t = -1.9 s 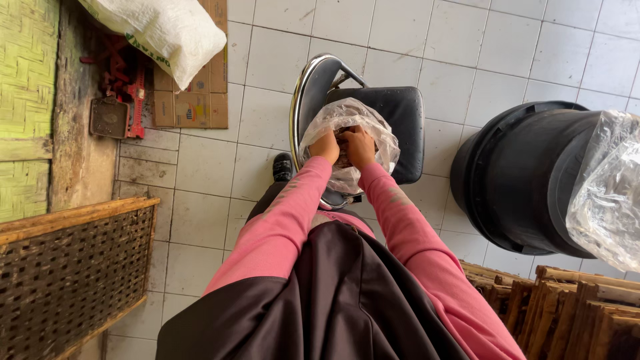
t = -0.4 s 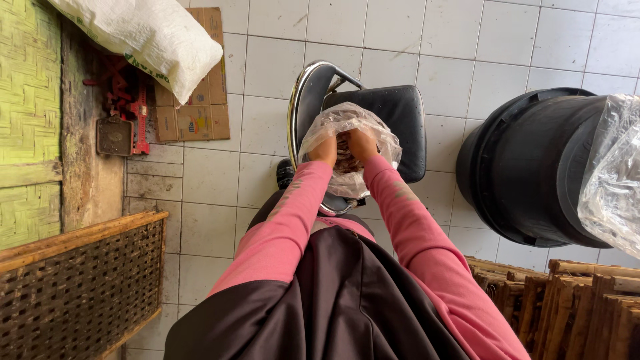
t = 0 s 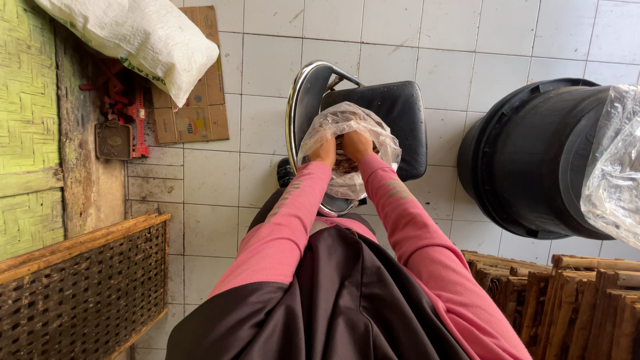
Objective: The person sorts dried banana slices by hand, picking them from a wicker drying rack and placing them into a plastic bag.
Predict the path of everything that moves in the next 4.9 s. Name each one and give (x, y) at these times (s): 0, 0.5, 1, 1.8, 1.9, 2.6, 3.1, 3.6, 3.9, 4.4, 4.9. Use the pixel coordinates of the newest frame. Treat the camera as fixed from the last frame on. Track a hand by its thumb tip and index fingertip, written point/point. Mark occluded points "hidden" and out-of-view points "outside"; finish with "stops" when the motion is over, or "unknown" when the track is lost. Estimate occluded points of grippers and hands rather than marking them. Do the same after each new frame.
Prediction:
left hand: (329, 129)/(327, 135) (342, 115)/(336, 109) (348, 178)/(353, 170) (329, 130)/(328, 125) (330, 134)/(327, 126) (319, 144)/(321, 128) (322, 141)/(321, 128) (325, 136)/(323, 133) (345, 140)/(343, 126) (391, 250)/(408, 240) outside
right hand: (346, 133)/(344, 123) (361, 115)/(358, 109) (345, 119)/(343, 118) (349, 120)/(347, 117) (346, 116)/(342, 106) (339, 141)/(332, 128) (338, 139)/(337, 121) (339, 146)/(335, 126) (369, 172)/(368, 157) (413, 281)/(429, 277) outside

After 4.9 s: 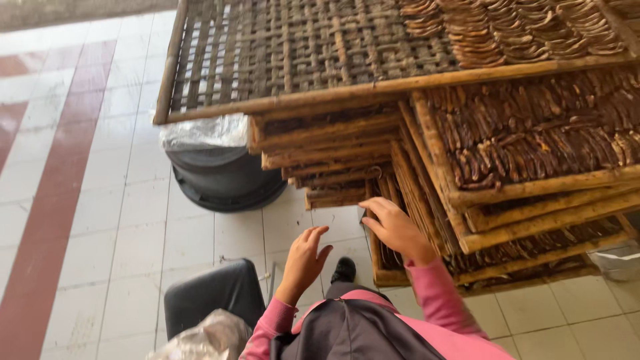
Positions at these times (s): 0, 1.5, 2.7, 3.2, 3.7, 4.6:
woven bamboo drying tray: (400, 30) outside outside outside outside outside
handful of dried banana slices: hidden hidden outside outside (424, 4) (352, 70)
left hand: (330, 246)/(325, 228) outside (328, 57)/(323, 33) (380, 47)/(380, 32) (399, 24)/(405, 23) (338, 76)/(345, 65)
right hand: (363, 218)/(361, 202) outside (444, 6)/outside (437, 9)/outside (433, 10)/(426, 1) (367, 72)/(359, 68)

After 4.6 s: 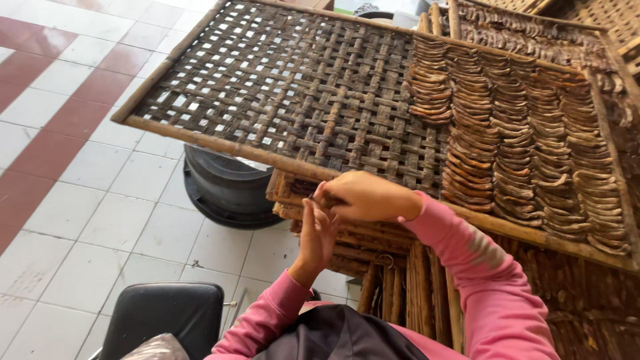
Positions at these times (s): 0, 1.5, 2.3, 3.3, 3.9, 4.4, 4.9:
handful of dried banana slices: (325, 201) outside outside outside outside outside outside
left hand: (306, 202)/(326, 184) outside outside outside outside outside (67, 348)/(20, 354)
right hand: (338, 216)/(333, 204) outside outside outside outside outside outside/(118, 359)

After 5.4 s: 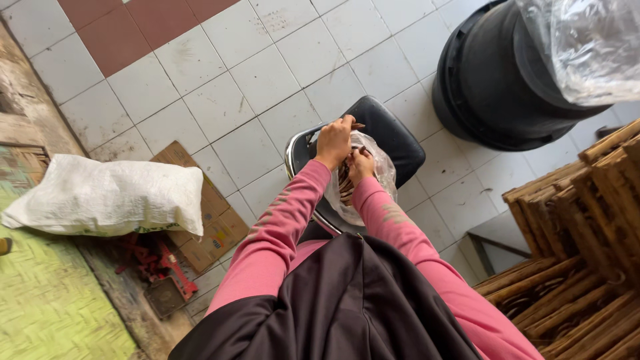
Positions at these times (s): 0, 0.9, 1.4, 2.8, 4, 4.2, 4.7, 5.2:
handful of dried banana slices: (354, 126) (355, 134) (360, 145) (358, 165) (355, 182) (357, 182) (358, 182) (361, 174)
left hand: (348, 131)/(351, 123) (353, 143)/(357, 131) (355, 150)/(362, 140) (361, 172)/(364, 161) (360, 182)/(358, 176) (361, 182)/(360, 176) (363, 182)/(362, 176) (369, 176)/(367, 167)
right hand: (356, 145)/(358, 143) (356, 149)/(361, 147) (352, 147)/(354, 144) (361, 168)/(357, 162) (367, 147)/(378, 140) (377, 142)/(378, 138) (376, 139)/(380, 143) (368, 138)/(378, 136)

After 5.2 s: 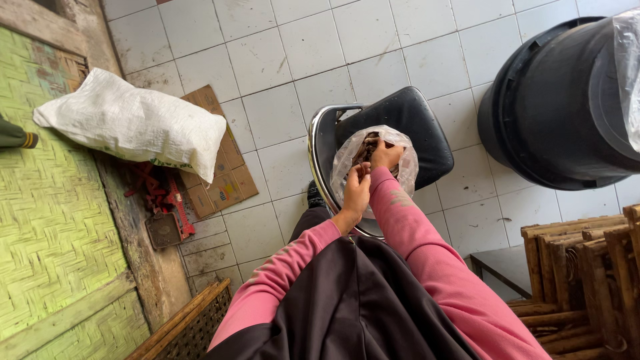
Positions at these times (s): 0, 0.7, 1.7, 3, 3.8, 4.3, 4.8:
handful of dried banana slices: (361, 171) (347, 151) (348, 146) hidden hidden hidden hidden
left hand: (368, 175)/(369, 166) (351, 154)/(351, 147) (355, 143)/(351, 141) (318, 171)/(321, 162) outside outside outside
right hand: (379, 136)/(391, 137) (359, 148)/(357, 143) (356, 145)/(358, 138) (440, 250)/(437, 237) outside outside outside

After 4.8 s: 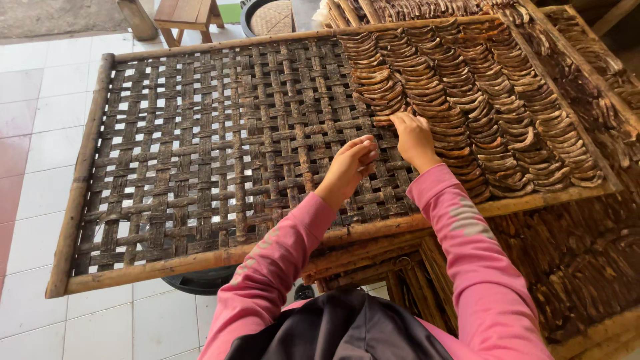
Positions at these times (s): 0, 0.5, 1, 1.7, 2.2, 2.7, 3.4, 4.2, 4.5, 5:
handful of dried banana slices: (389, 118) (381, 123) (378, 128) (378, 119) (378, 118) (358, 130) (369, 146) (376, 150) (361, 148) (267, 211)
left hand: (367, 144)/(373, 138) (362, 130)/(366, 125) (358, 133)/(363, 127) (362, 136)/(367, 130) (363, 137)/(367, 131) (347, 128)/(358, 125) (343, 130)/(354, 129) (351, 131)/(360, 128) (345, 136)/(357, 131) (267, 228)/(265, 216)
right hand: (404, 127)/(393, 114) (399, 128)/(389, 123) (396, 127)/(391, 122) (390, 117)/(384, 112) (388, 115)/(385, 114) (368, 128)/(367, 123) (388, 104)/(381, 94) (390, 118)/(390, 114) (362, 141)/(363, 129) (278, 232)/(265, 221)

